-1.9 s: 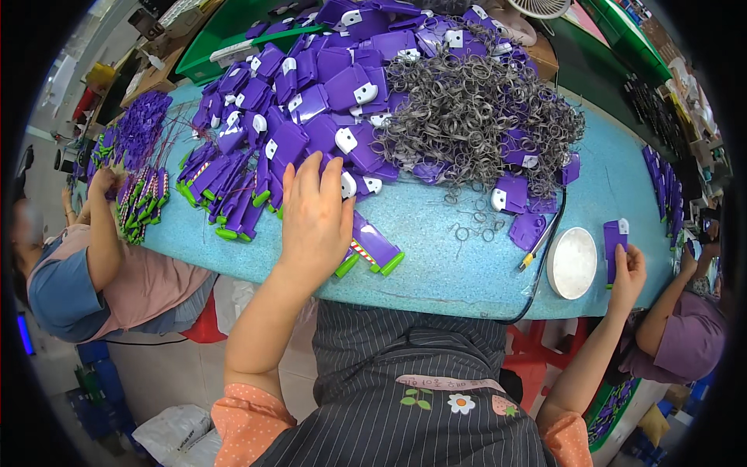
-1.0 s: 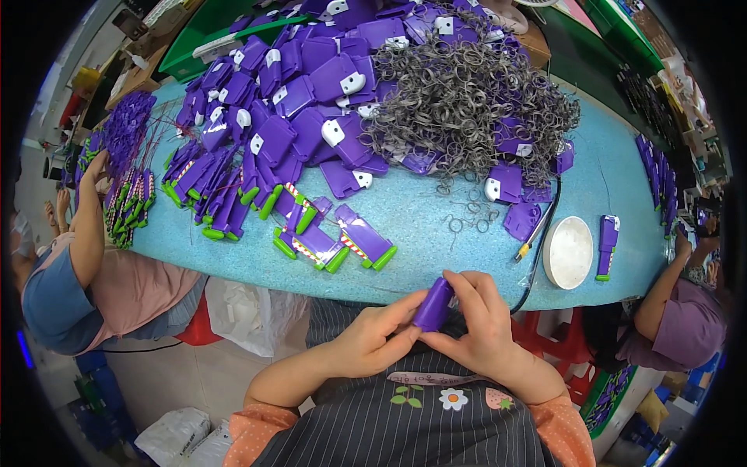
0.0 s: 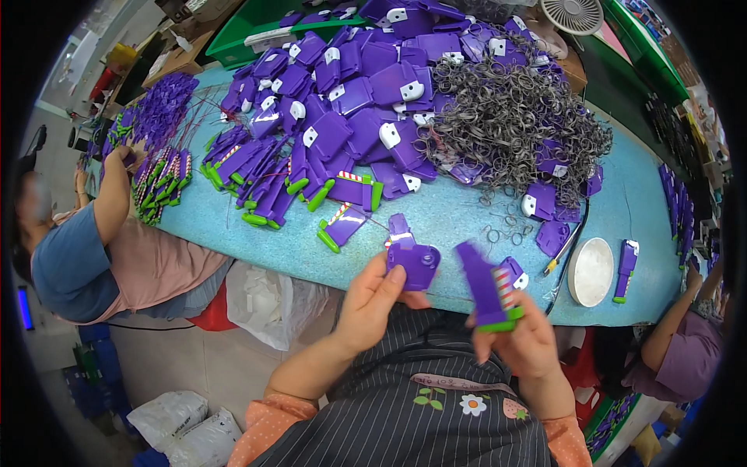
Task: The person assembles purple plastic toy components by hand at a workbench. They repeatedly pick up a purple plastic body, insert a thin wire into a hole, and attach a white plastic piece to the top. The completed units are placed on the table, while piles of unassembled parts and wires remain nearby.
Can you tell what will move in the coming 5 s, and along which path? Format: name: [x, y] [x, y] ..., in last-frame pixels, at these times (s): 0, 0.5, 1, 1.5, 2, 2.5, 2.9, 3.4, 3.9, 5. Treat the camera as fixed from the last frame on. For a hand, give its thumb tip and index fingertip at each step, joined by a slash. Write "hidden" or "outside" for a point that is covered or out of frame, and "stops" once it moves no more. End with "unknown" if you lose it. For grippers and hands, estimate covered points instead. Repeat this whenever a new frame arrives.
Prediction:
purple housing base: [413, 265] [456, 325] [443, 304] [453, 327] [451, 309] [451, 299] [451, 300] [494, 249] [510, 238] [506, 314]
purple wing with green tip: [489, 290] [438, 361] [449, 341] [454, 342] [460, 342] [465, 342] [466, 333] [503, 295] [509, 286] [496, 344]
metal torsion spring: hidden hidden hidden hidden hidden hidden hidden [534, 258] [575, 263] [529, 307]
left hand: [397, 268]/[416, 250] [446, 330]/[458, 318] [434, 322]/[449, 295] [449, 337]/[460, 312] [444, 321]/[445, 295] [447, 322]/[453, 292] [442, 317]/[454, 291] [486, 268]/[493, 240] [497, 253]/[506, 237] [494, 334]/[512, 314]
right hand: [508, 322]/[486, 302] [497, 241]/[476, 224] [476, 309]/[479, 294] [475, 308]/[481, 299] [471, 314]/[470, 292] [456, 312]/[453, 301] [509, 227]/[522, 230] [548, 255]/[544, 253] [587, 266]/[593, 263] [537, 316]/[539, 307]

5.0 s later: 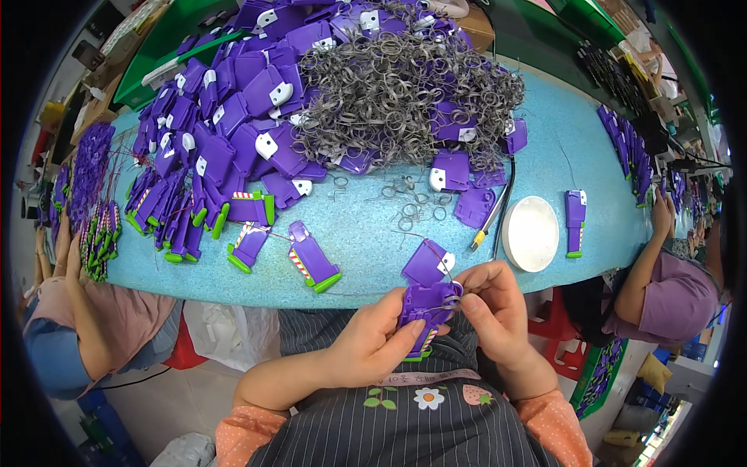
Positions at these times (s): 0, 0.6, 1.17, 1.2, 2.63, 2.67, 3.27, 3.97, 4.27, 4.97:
purple housing base: [427, 304] [380, 326] [394, 342] [394, 342] [368, 318] [368, 317] [401, 321] [565, 205] stops
purple cover with white corner: [428, 263] [422, 271] [400, 339] [400, 339] [372, 314] [372, 313] [403, 315] [566, 202] stops
purple wing with green tip: [419, 339] [389, 365] [397, 375] [397, 375] [396, 332] [396, 331] [422, 336] [570, 235] stops
purple housing base: hidden hidden hidden hidden hidden hidden hidden [358, 271] [392, 301] [244, 249]
purple cover with white corner: hidden hidden hidden hidden hidden hidden hidden [366, 269] [399, 300] [381, 252]
metal torsion spring: [453, 291] [392, 316] hidden hidden hidden hidden hidden hidden hidden hidden
left hand: [420, 327]/[438, 300] [381, 349]/[392, 316] [395, 369]/[409, 326] [395, 369]/[409, 327] [372, 325]/[374, 306] [370, 324]/[372, 305] [399, 327]/[389, 293] [363, 309]/[338, 244] [388, 341]/[394, 272] [239, 250]/[248, 240]
right hand: [464, 299]/[467, 288] [421, 283]/[446, 252] [414, 336]/[398, 316] [413, 337]/[397, 316] [407, 344]/[411, 334] [407, 343]/[411, 334] [428, 331]/[429, 315] [501, 273]/[525, 224] [396, 331]/[403, 258] [339, 304]/[316, 268]

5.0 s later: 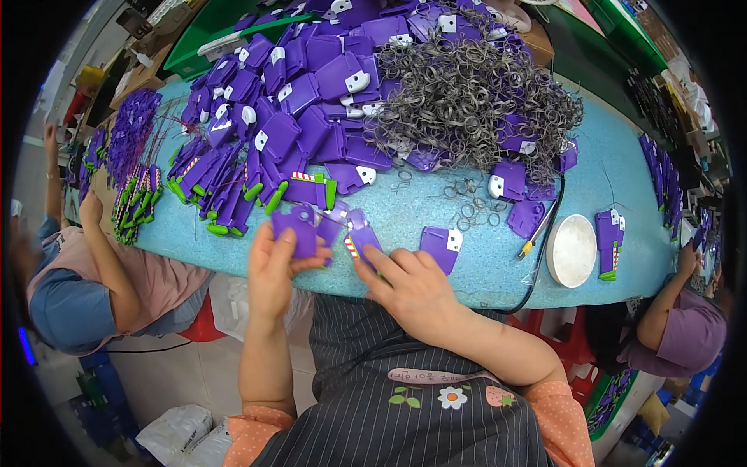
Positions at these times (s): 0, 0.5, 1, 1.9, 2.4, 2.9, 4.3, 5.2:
purple wing with green tip: [363, 239] [387, 299] [400, 339] [416, 339] [413, 353] [410, 368] [418, 332] [466, 325]
purple housing base: [295, 231] [373, 258] [405, 300] [407, 306] [414, 314] [414, 326] [400, 305] [432, 294]
left hand: [291, 231]/[299, 223] [364, 270]/[384, 251] [405, 307]/[420, 297] [408, 323]/[421, 301] [416, 329]/[419, 301] [409, 340]/[424, 314] [401, 318]/[412, 294] [431, 316]/[449, 286]
right hand: [384, 296]/[369, 259] [434, 327]/[417, 302] [440, 272]/[435, 251] [440, 296]/[449, 292] [438, 303]/[448, 297] [464, 256]/[476, 238] [497, 237]/[504, 236] [585, 268]/[589, 267]

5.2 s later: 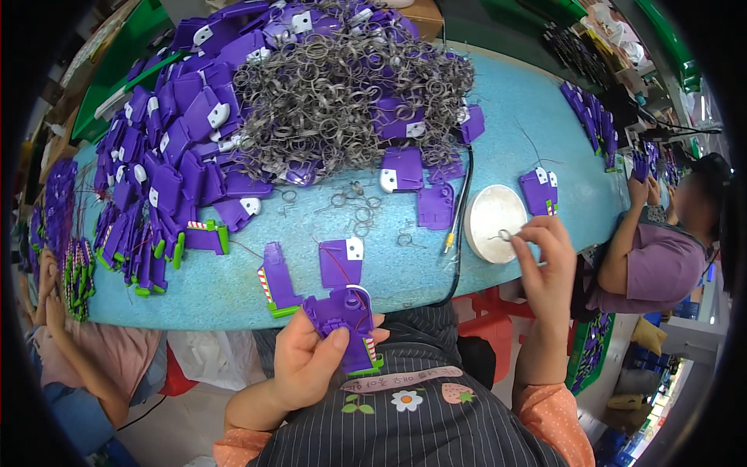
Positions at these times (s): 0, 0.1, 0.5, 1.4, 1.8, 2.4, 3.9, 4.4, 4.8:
purple wing with green tip: [358, 351] [365, 355] [377, 367] [341, 384] [337, 372] [352, 383] [362, 369] [359, 344] [373, 342]
purple housing base: [338, 313] [348, 318] [365, 325] [308, 351] [306, 335] [325, 344] [342, 354] [315, 333] [332, 327]
purple cover with white corner: [341, 263] [341, 263] [341, 263] [337, 263] [381, 352] [400, 359] [348, 344] [321, 324] [337, 320]
metal torsion spring: [504, 235] [493, 236] [424, 313] [325, 332] [324, 316] [344, 324] hidden hidden hidden
left hand: [342, 336]/[355, 299] [348, 343]/[360, 306] [369, 345]/[380, 305] [324, 368]/[335, 337] [324, 352]/[328, 321] [341, 363]/[345, 330] [355, 359]/[357, 340] [329, 339]/[328, 316] [338, 331]/[338, 314]
right hand: [515, 240]/[520, 238] [512, 239]/[517, 237] [440, 311]/[439, 305] [348, 286]/[351, 256] [382, 358]/[392, 336] [405, 363]/[411, 342] [363, 356]/[377, 340] [376, 361]/[379, 346] [370, 342]/[376, 336]

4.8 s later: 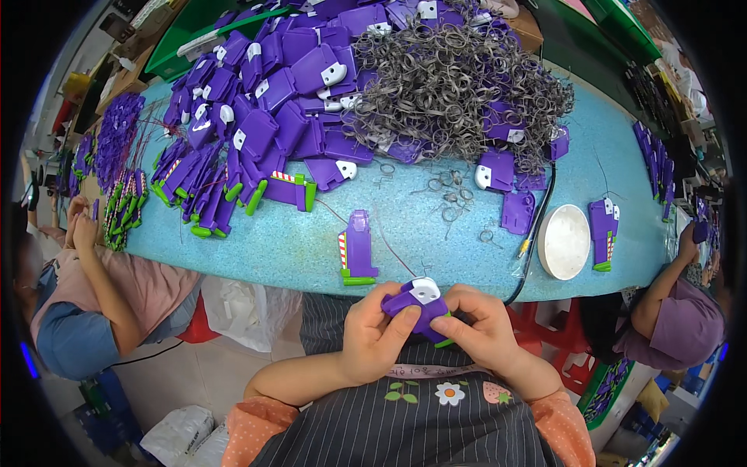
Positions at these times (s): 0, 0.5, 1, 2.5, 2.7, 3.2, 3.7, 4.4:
purple wing with green tip: [437, 328] [613, 263] hidden hidden hidden hidden hidden hidden
purple wing with green tip: [357, 249] [357, 249] [357, 249] [407, 289] [386, 300] [389, 324] [411, 334] [413, 363]
purple housing base: [410, 304] [635, 233] [603, 219] stops
purple cover with white corner: [413, 299] [637, 230] [603, 215] stops
purple housing base: hidden [254, 136] [381, 268] [363, 248] [365, 249] [377, 279] [405, 296] [421, 323]
purple cover with white corner: [254, 133] [254, 130] [388, 264] [411, 251] stops
left hand: [408, 310]/[411, 294] [275, 170]/[244, 128] [347, 271]/[365, 254] [342, 265]/[358, 233] [352, 260]/[375, 239] [382, 300]/[393, 277] [403, 315]/[414, 288] [411, 337]/[422, 310]
right hand: [432, 328]/[437, 324] [625, 253]/[632, 237] [586, 242]/[610, 220] [433, 328]/[425, 295] [428, 319]/[416, 292] [446, 271]/[440, 256] [438, 291]/[443, 281] [460, 222]/[469, 214]

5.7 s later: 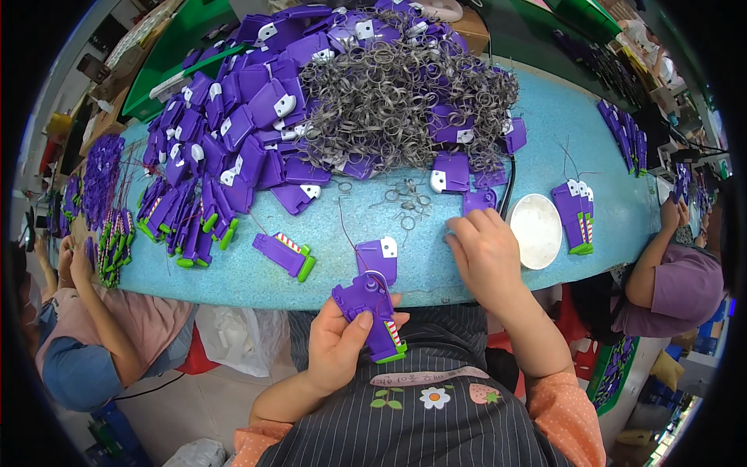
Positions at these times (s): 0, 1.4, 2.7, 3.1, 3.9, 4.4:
purple wing with green tip: [384, 336] [410, 360] [392, 379] [391, 373] [393, 326] [401, 331]
purple housing base: [362, 298] [422, 326] [392, 338] [396, 338] [360, 311] [350, 309]
purple cover with white corner: [377, 259] [377, 259] [392, 333] [395, 332] [358, 305] [348, 304]
metal torsion spring: [449, 236] [441, 314] hidden hidden hidden hidden
left hand: [364, 316]/[373, 288] [412, 346]/[427, 322] [397, 352]/[402, 331] [390, 351]/[399, 334] [366, 321]/[367, 299] [351, 316]/[357, 296]
right hand: [456, 238]/[460, 227] [451, 319]/[457, 308] [407, 332]/[404, 303] [411, 327]/[414, 309] [410, 343]/[417, 325] [418, 343]/[423, 335]

